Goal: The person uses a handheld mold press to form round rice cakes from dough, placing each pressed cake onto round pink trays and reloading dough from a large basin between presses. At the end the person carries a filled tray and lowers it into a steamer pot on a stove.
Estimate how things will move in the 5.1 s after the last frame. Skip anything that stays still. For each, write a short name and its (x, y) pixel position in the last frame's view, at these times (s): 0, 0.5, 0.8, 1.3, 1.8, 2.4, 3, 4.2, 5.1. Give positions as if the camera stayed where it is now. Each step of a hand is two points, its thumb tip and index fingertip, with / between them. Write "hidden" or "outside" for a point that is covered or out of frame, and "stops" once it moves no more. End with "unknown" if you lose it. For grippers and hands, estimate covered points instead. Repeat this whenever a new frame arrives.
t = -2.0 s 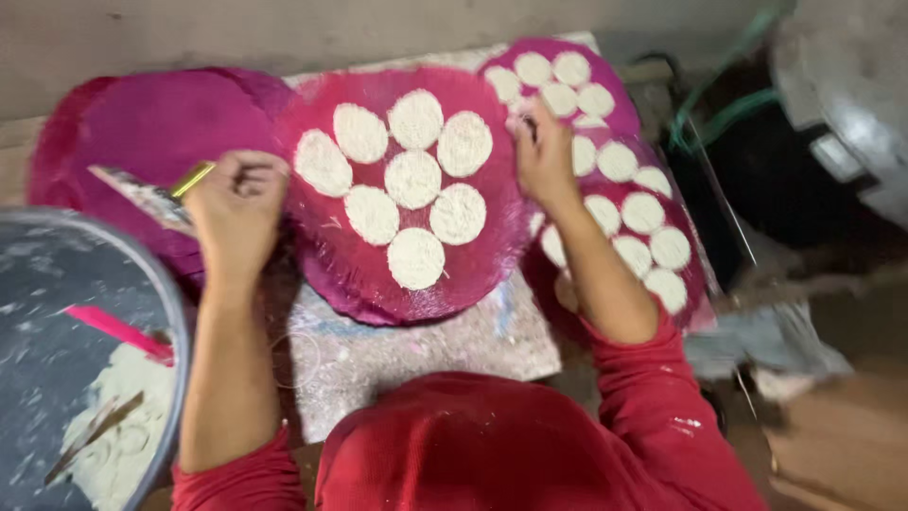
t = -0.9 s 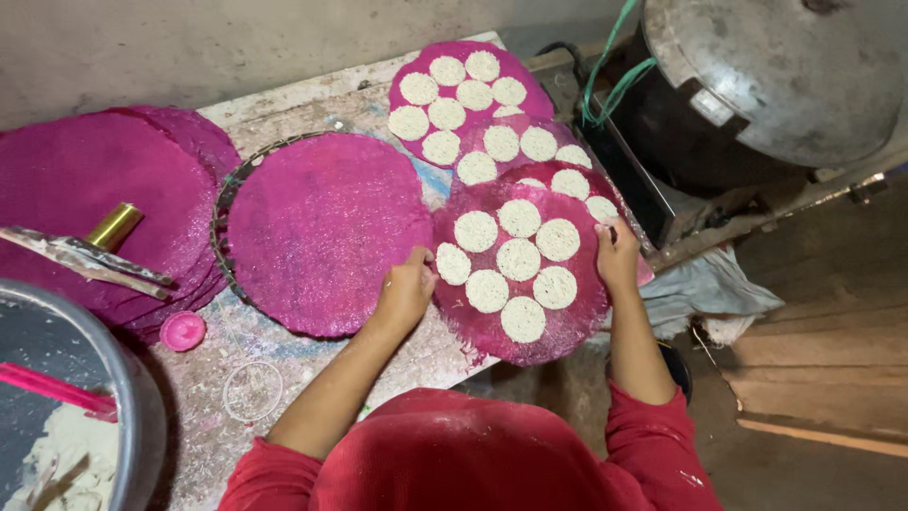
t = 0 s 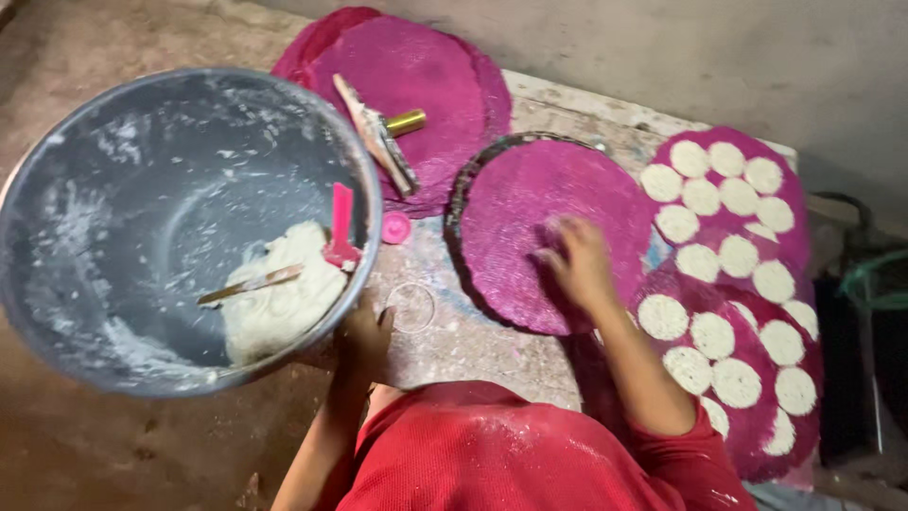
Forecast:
wooden mold press with brass cylinder: (380, 132) (370, 133) (409, 101) (436, 354) (344, 392) (223, 276) (184, 304) (259, 279) (193, 277)
thin white plastic ring: (410, 307) (429, 309) (484, 274) (498, 269) stops
wooden dough spatula: (251, 284) (251, 284) (251, 284) (251, 284) (251, 284) (230, 261) (208, 236) (210, 276) (179, 267)
left hand: (399, 302)/(371, 284) (399, 285)/(389, 282) (458, 249)/(449, 247) (361, 400)/(371, 316) (124, 486)/(178, 426) (50, 339)/(67, 318) outside (88, 346)/(39, 303) (2, 342)/outside
right hand: (533, 247)/(549, 211) (326, 159)/(348, 105) (391, 141)/(405, 98) (438, 403)/(429, 347) (210, 464)/(262, 416) (56, 232)/outside (146, 291)/(130, 287) (100, 316)/(104, 314) (108, 279)/(63, 274)

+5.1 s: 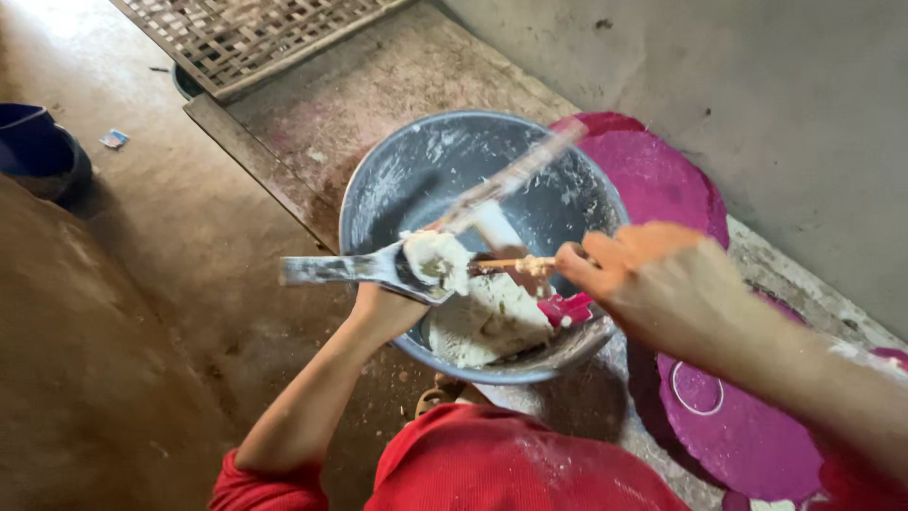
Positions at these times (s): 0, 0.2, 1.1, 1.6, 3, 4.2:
wooden mold press with brass cylinder: (430, 261) (464, 279) (449, 262) (433, 235) (628, 377) (861, 438)
wooden dough spatula: (514, 265) (490, 288) (516, 253) (497, 213) hidden (502, 302)
left hand: (448, 276)/(445, 246) (488, 296)/(487, 260) (461, 262)/(454, 201) (459, 237)/(442, 212) (613, 406)/(616, 372) (807, 328)/(843, 313)
right hand: (623, 282)/(587, 262) (527, 299)/(522, 292) (612, 264)/(600, 254) (552, 259)/(546, 235) (805, 393)/(791, 301) outside/(848, 507)

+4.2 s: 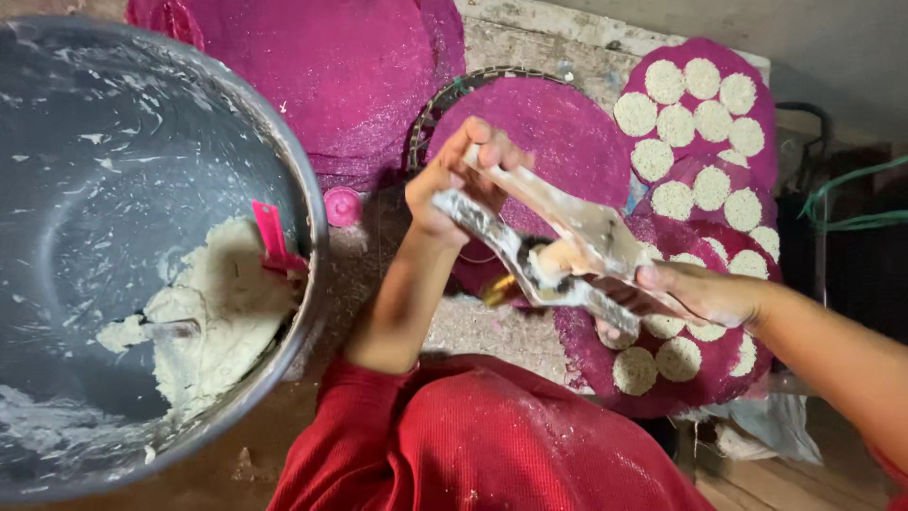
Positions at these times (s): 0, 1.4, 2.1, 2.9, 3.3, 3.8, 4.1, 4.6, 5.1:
wooden mold press with brass cylinder: (560, 260) (500, 205) (504, 193) (653, 187) (529, 183) (485, 148) (508, 131) (494, 143) (493, 120)
thin white plastic ring: (480, 241) (480, 241) (480, 241) (477, 168) (475, 172) stops
left hand: (456, 181)/(480, 140) (402, 105)/(420, 109) (413, 92)/(445, 91) (487, 200)/(470, 109) (400, 64)/(482, 52) (368, 54)/(387, 75) (398, 39)/(412, 59) (390, 48)/(404, 68) (377, 18)/(403, 40)
right hand: (641, 271)/(595, 297) (555, 220)/(556, 267) (556, 228)/(531, 226) (692, 257)/(631, 212) (581, 201)/(565, 246) (525, 164)/(546, 202) (543, 151)/(572, 175) (532, 158)/(554, 196) (525, 137)/(538, 153)

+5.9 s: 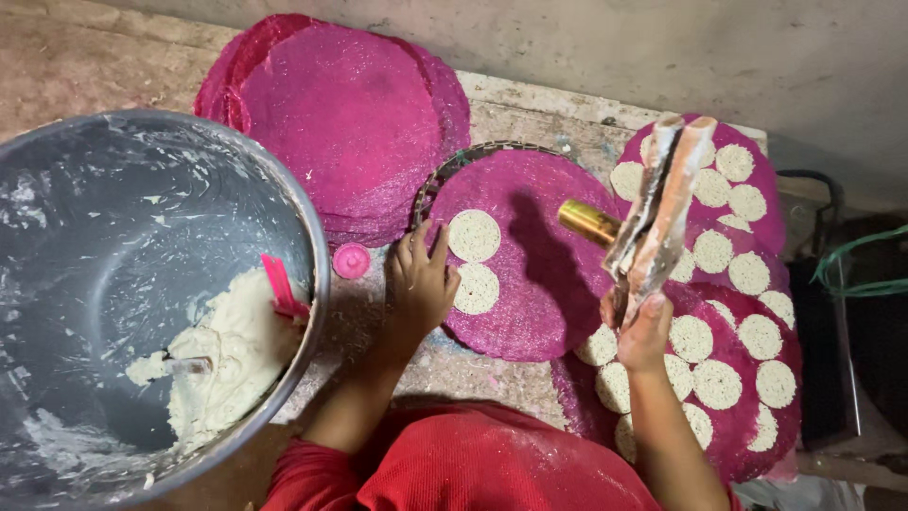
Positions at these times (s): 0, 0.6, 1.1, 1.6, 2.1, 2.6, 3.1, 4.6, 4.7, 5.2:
wooden mold press with brass cylinder: (641, 238) (700, 268) (624, 281) outside (7, 481) outside outside outside outside outside
thin white plastic ring: (474, 236) (474, 234) (495, 176) stops
wooden dough spatula: (184, 365) (184, 365) (184, 365) (184, 365) (168, 334) (147, 293) (118, 240) (160, 267) (193, 293) (134, 321)
left hand: (454, 262)/(447, 219) (499, 258)/(464, 195) (557, 312)/(565, 283) outside/(367, 498) (9, 502)/(40, 460) outside outside outside outside (55, 417)/outside
right hand: (663, 298)/(610, 291) (708, 328)/(650, 303) (615, 371)/(625, 357) outside (191, 392)/(163, 395) (139, 384)/(124, 357) (73, 288)/(86, 280) (193, 284)/(162, 260) (195, 317)/(174, 294) (102, 392)/(84, 378)

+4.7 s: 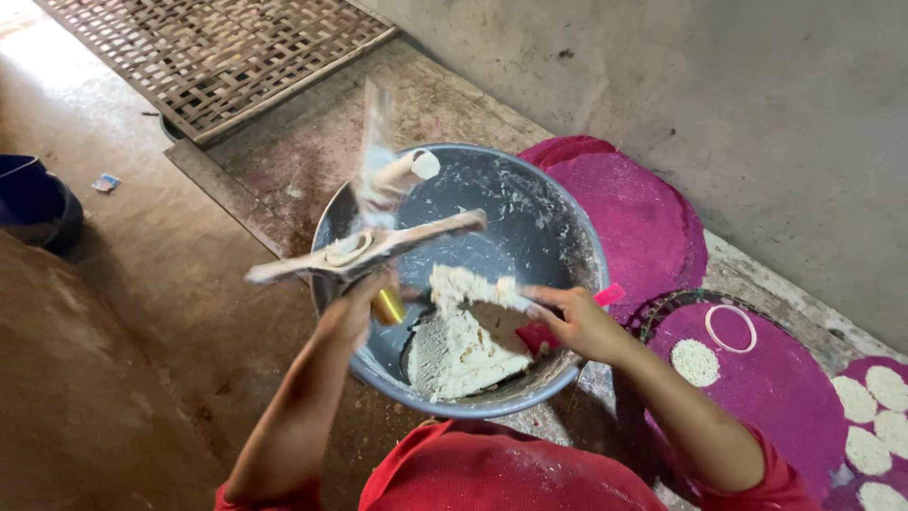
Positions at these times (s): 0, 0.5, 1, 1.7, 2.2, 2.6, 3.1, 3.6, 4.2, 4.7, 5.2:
wooden mold press with brass cylinder: (360, 251) (430, 299) (403, 285) (389, 264) (395, 255) (429, 297) (406, 306) (360, 281) (379, 272) (611, 446) (773, 505)
wooden dough spatula: (490, 292) (474, 291) (454, 289) (410, 257) (443, 278) (455, 297) (463, 292) (446, 267) hidden hidden hidden
left hand: (392, 272)/(391, 252) (460, 327)/(452, 277) (434, 303)/(433, 280) (404, 263)/(392, 240) (401, 254)/(375, 210) (447, 307)/(429, 253) (428, 318)/(430, 273) (393, 283)/(359, 241) (418, 304)/(418, 275) (597, 477)/(595, 441) outside/(785, 499)
right hand: (529, 311)/(519, 289) (484, 327)/(476, 312) (523, 283)/(502, 272) (463, 297)/(446, 276) (476, 317)/(469, 294) (501, 317)/(489, 303) (545, 303)/(515, 288) (506, 301)/(497, 278) (478, 323)/(465, 280) (708, 502)/(729, 455) outside/(789, 481)

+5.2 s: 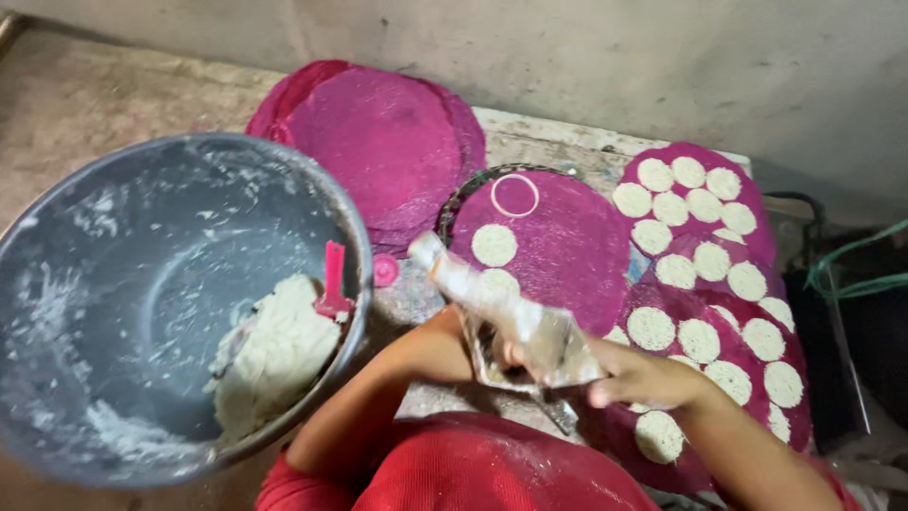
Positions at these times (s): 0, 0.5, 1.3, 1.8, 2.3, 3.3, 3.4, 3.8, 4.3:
wooden mold press with brass cylinder: (528, 348) (705, 327) (642, 306) (641, 310) (513, 303) (487, 241) (479, 241) (492, 251) (486, 237)
thin white plastic ring: (515, 194) (515, 194) (515, 194) (474, 287) (470, 280) stops
round woven tray with pink mesh liner: (536, 255) (546, 254) (518, 254) (509, 247) stops
left hand: (520, 369)/(527, 341) (514, 206)/(484, 171) (474, 314)/(428, 260) (478, 317)/(457, 247) (453, 214)/(471, 202) (392, 175)/(409, 182) (388, 170)/(400, 179) (400, 182)/(411, 190) (399, 176)/(414, 178)
right hand: (576, 398)/(553, 311) (674, 390)/(674, 352) (629, 373)/(617, 336) (626, 383)/(610, 340) (568, 304)/(549, 349) (521, 261)/(540, 281) (511, 261)/(523, 274) (527, 265)/(549, 295) (527, 255)/(529, 263)

